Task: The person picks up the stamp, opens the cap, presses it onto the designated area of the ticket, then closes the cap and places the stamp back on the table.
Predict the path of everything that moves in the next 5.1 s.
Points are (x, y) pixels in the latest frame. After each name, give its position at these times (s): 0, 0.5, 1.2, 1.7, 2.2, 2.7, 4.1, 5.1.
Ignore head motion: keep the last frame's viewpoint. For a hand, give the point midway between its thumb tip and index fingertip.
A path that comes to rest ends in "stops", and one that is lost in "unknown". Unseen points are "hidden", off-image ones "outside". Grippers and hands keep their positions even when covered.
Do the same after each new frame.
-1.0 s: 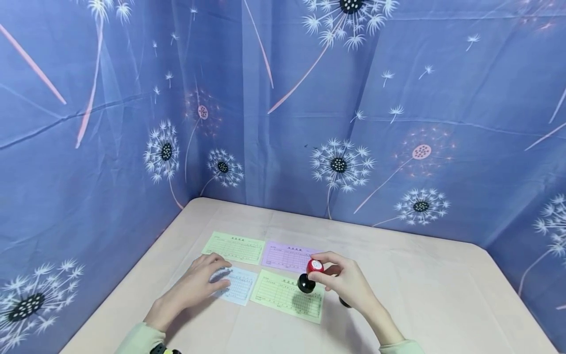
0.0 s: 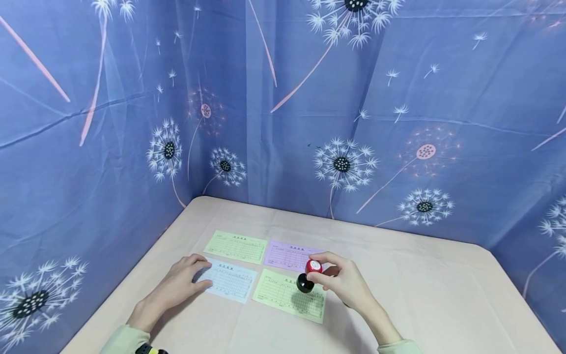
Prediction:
red and black stamp: (310, 274) (302, 274) (287, 274) (279, 270) (267, 268) (249, 271) (248, 245) (274, 236)
right hand: (310, 269) (303, 268) (288, 267) (280, 263) (266, 262) (247, 266) (247, 241) (278, 228)

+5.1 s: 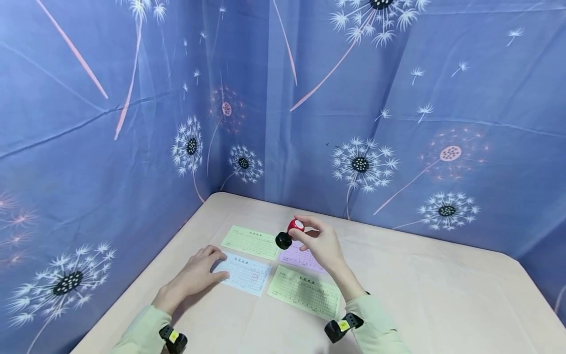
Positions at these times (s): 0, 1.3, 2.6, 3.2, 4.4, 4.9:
red and black stamp: (290, 233) (300, 233) (291, 235) (284, 233) (268, 240) (268, 241)
left hand: (230, 266) (235, 240) stops
right hand: (294, 225) (306, 224) (296, 227) (286, 225) (265, 234) (265, 234)

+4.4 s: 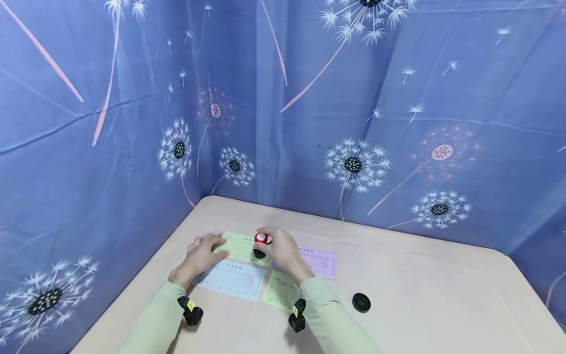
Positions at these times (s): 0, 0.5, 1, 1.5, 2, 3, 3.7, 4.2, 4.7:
red and black stamp: (261, 245) (261, 245) (261, 245) (260, 246) (260, 245) (271, 231) (276, 237) (278, 237) (289, 236)
right hand: (258, 238) (258, 238) (258, 238) (257, 240) (258, 240) (272, 223) (279, 228) (283, 228) (294, 227)

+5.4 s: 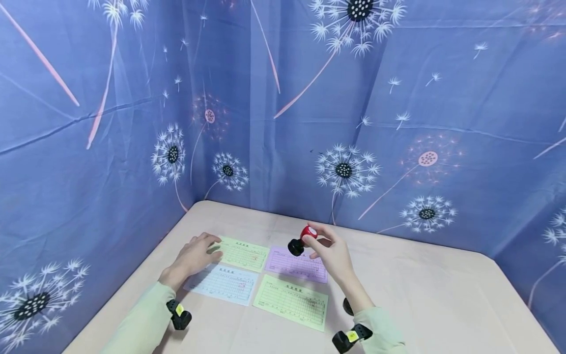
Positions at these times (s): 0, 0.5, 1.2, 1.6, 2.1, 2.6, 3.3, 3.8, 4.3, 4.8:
red and black stamp: (302, 240) (312, 246) (331, 253) (341, 260) (350, 269) (359, 283) (367, 289) (369, 289) (367, 289) (364, 286)
round black stamp cap: (348, 306) (348, 306) (348, 306) (348, 306) (348, 306) (348, 306) (348, 306) (348, 306) (354, 300) (350, 291)
left hand: (224, 246) (247, 249) (281, 264) (303, 272) (321, 284) (330, 292) (348, 301) (352, 306) (356, 302) (353, 292)
right hand: (308, 231) (319, 237) (340, 244) (351, 251) (360, 260) (366, 274) (375, 280) stops

